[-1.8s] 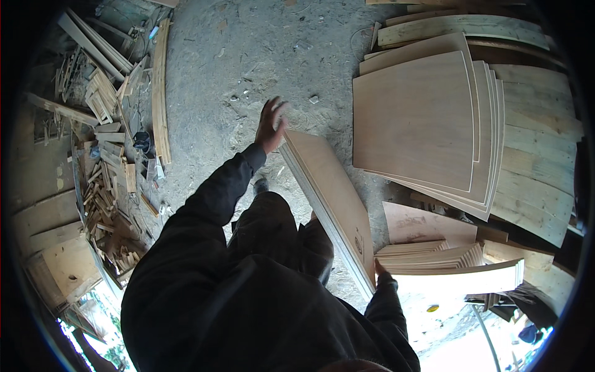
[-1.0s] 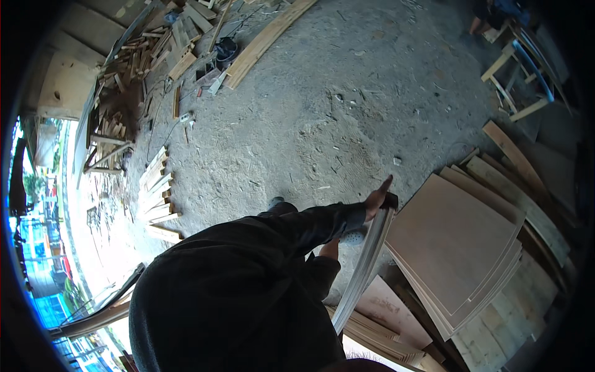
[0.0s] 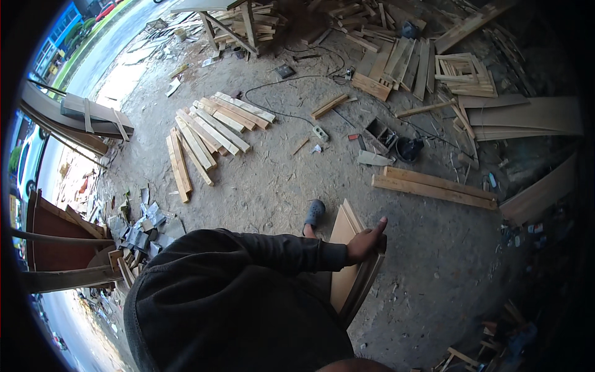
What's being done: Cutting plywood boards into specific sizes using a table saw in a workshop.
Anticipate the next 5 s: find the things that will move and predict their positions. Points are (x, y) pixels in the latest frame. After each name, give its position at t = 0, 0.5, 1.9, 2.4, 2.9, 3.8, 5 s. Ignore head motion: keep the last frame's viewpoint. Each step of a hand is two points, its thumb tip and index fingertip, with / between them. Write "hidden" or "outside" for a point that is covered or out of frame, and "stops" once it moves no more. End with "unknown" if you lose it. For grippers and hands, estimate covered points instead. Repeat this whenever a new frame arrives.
stack of plywood boards: (353, 265) (332, 139) (257, 41) (254, 27) stops
left hand: (383, 218)/(380, 253) (299, 64)/(315, 79) (203, 51)/(211, 47) (204, 38)/(208, 39) (205, 37)/(206, 45) outside outside
right hand: (378, 271)/(367, 270) (376, 133)/(372, 146) (290, 32)/(295, 36) (286, 12)/(285, 17) (287, 12)/(286, 20) outside (425, 27)/(426, 34)

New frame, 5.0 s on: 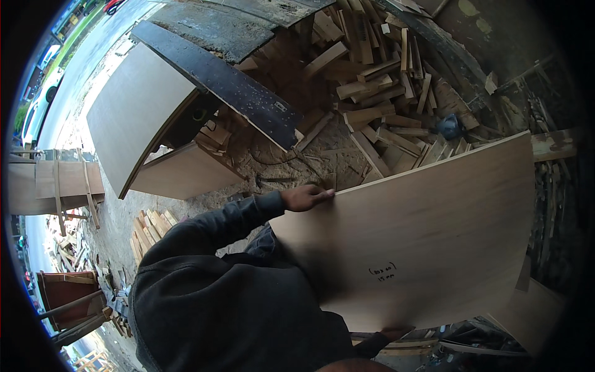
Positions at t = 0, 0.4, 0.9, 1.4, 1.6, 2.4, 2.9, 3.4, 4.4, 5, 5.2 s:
plywood board with handwritten dimensions: (409, 242) (430, 148) (367, 63) (325, 59) (322, 57) (351, 0) outside outside (315, 62) (298, 59) (295, 56)
left hand: (332, 193)/(326, 205) (350, 113)/(345, 125) (317, 104)/(309, 117) (323, 122)/(320, 134) (339, 149)/(344, 148) (399, 19)/(393, 13) (398, 11)/(389, 4) (398, 14)/(394, 10) (337, 134)/(341, 134) (322, 127)/(324, 129) (316, 126)/(319, 128)
right hand: (413, 327)/(414, 318) (464, 233)/(460, 231) (437, 86)/(432, 90) (367, 33)/(367, 39) (374, 41)/(370, 41) outside outside outside (396, 64)/(394, 67) (376, 50)/(372, 50) (371, 46)/(365, 39)

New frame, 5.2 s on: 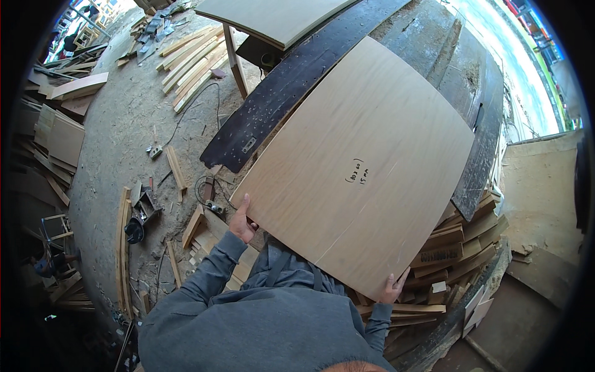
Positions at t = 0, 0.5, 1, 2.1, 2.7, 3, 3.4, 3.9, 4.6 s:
plywood board with handwritten dimensions: (361, 166) (358, 162) (358, 161) (360, 153) (373, 149) (382, 149) (377, 150) (391, 143) (394, 134)
left hand: (246, 195)/(254, 199) (247, 185)/(256, 190) (246, 181)/(255, 186) (382, 150)/(382, 123) (382, 143)/(385, 117) (380, 142)/(384, 116) unknown
right hand: (392, 275)/(407, 266) (394, 269)/(409, 260) (393, 269)/(408, 260) (396, 262)/(410, 254) (397, 261)/(411, 253) (396, 260)/(410, 252) (397, 258)/(412, 251) (401, 252)/(417, 244) (407, 241)/(425, 234)

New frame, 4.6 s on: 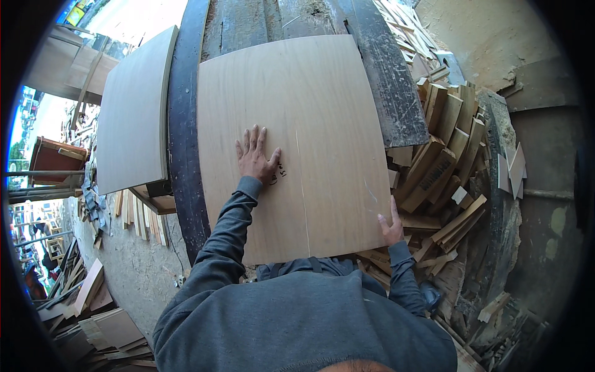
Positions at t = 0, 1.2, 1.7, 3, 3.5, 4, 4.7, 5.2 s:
plywood board with handwritten dimensions: (292, 149) (293, 130) (291, 117) (286, 90) (286, 78) (286, 66) (285, 54) (284, 45)
right hand: (381, 216)/(393, 195) (328, 233)/(318, 213) (327, 215)/(314, 196) unknown

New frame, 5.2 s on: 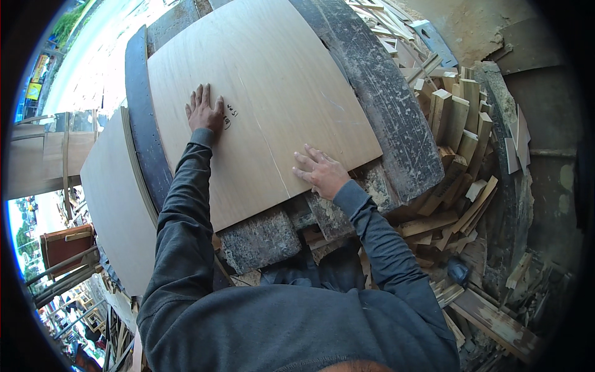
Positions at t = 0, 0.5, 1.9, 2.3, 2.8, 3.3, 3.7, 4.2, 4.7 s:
plywood board with handwritten dimensions: (256, 104) (250, 89) (241, 63) (239, 52) (237, 53) (218, 36) (207, 24) (199, 24) (167, 66)
right hand: (314, 182)/(295, 169) (308, 165)/(289, 156) (289, 129)/(269, 117) (285, 122)/(265, 110) (280, 111)/(261, 99) (262, 74)/(245, 65) (236, 50)/(242, 52) (232, 47)/(233, 53) (223, 116)/(219, 120)

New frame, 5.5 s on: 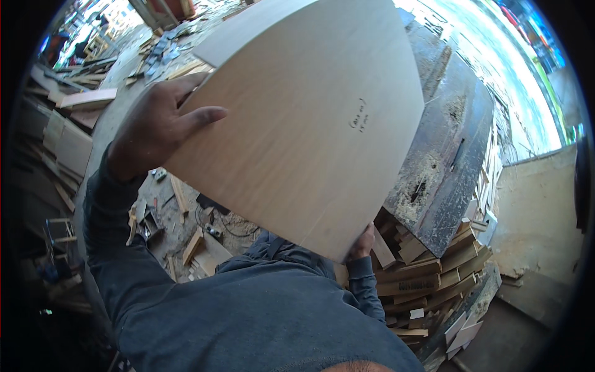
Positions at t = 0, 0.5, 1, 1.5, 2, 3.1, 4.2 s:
stack of plywood boards: hidden hidden hidden hidden (222, 100) (210, 99) (216, 101)
plywood board with handwritten dimensions: (321, 130) (257, 189) (216, 158) (220, 71) (242, 49) stops
left hand: (218, 111)/(212, 86) (150, 227)/(155, 211) (136, 193)/(143, 188) (143, 89)/(154, 82) (222, 100)/(223, 103) (207, 94)/(205, 93) (220, 87)/(216, 86)
right hand: (370, 222)/(355, 218) (379, 267)/(371, 259) (319, 227)/(317, 221) (266, 119)/(268, 117) (222, 114)/(229, 109) (204, 153)/(212, 150) (195, 170)/(203, 167)

